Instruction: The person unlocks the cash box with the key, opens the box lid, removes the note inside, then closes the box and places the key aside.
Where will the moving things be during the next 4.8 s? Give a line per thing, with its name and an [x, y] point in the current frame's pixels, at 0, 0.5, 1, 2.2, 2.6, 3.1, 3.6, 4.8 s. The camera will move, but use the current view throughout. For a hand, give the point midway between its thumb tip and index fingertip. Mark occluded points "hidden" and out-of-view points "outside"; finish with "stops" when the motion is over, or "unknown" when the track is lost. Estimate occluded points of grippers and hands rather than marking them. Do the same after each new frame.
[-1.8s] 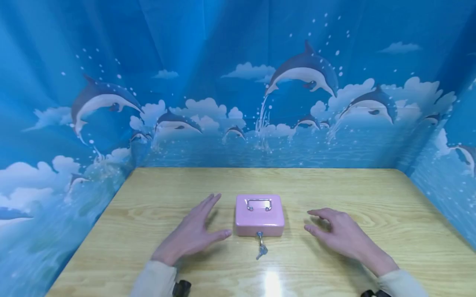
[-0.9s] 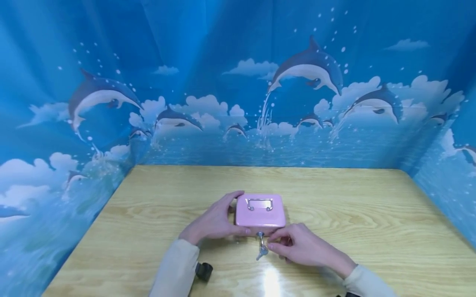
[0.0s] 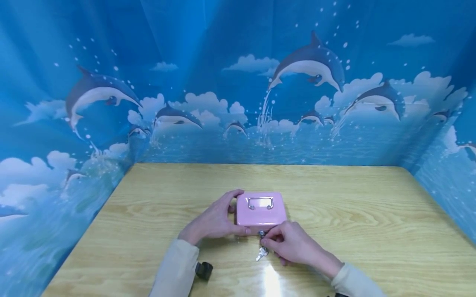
left hand: [247, 210] [246, 209] [245, 211] [243, 217] [243, 212] [242, 209] [240, 201] [238, 188]
right hand: [261, 246] [267, 246] [277, 240] [279, 218] [278, 212] [280, 207] [282, 198] [281, 191]

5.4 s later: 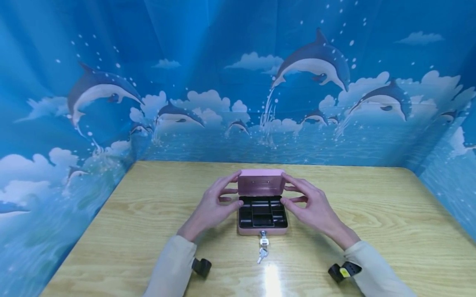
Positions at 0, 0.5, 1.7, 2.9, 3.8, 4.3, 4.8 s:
black plastic coin tray: [263, 212] [263, 212] [260, 211] [264, 209] [286, 210] [302, 207] [315, 203]
left hand: [241, 188] [239, 190] [241, 213] stops
right hand: [282, 187] [284, 190] [259, 215] [264, 214] [287, 214] [304, 213] [317, 207]

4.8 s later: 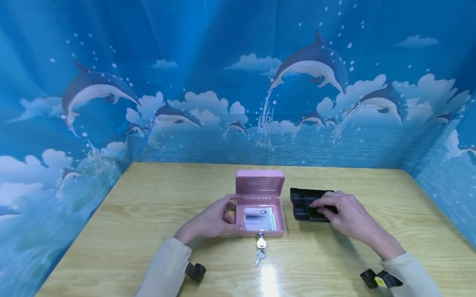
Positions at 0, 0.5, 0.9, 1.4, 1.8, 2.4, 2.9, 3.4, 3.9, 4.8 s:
black plastic coin tray: [314, 205] [320, 196] [322, 189] [325, 181] [324, 177] stops
right hand: [315, 209] [322, 200] [324, 192] [327, 183] [327, 179] [324, 175] [314, 181] [303, 196] [289, 206] [266, 212]

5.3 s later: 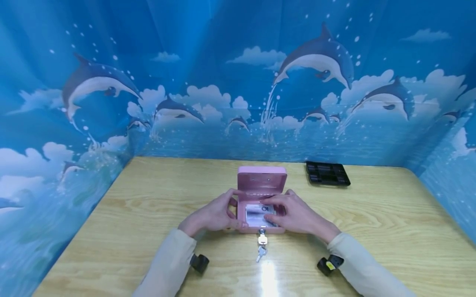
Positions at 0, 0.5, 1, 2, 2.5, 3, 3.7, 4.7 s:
blue-purple 10 banknote: [260, 215] [263, 214] [265, 212] [269, 211] [282, 209] [299, 207] [309, 211] [308, 211]
right hand: [262, 210] [264, 210] [265, 210] [272, 205] [285, 200] [303, 200] [311, 201] [308, 204]

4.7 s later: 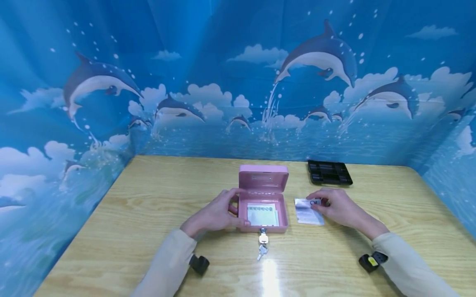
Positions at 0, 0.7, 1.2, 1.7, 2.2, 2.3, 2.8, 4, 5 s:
right hand: [310, 203] [311, 204] [305, 205] [291, 208] [279, 210] [276, 210] [268, 210] stops

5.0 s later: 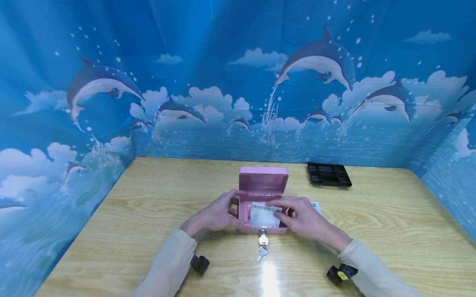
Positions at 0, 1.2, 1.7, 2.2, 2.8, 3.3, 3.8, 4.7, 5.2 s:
pale green banknote: [266, 214] [276, 210] [288, 207] [303, 208] [325, 210] [341, 213] stops
right hand: [269, 211] [282, 203] [294, 200] [309, 199] [328, 199] [342, 200] [344, 203] [341, 207] [329, 201]

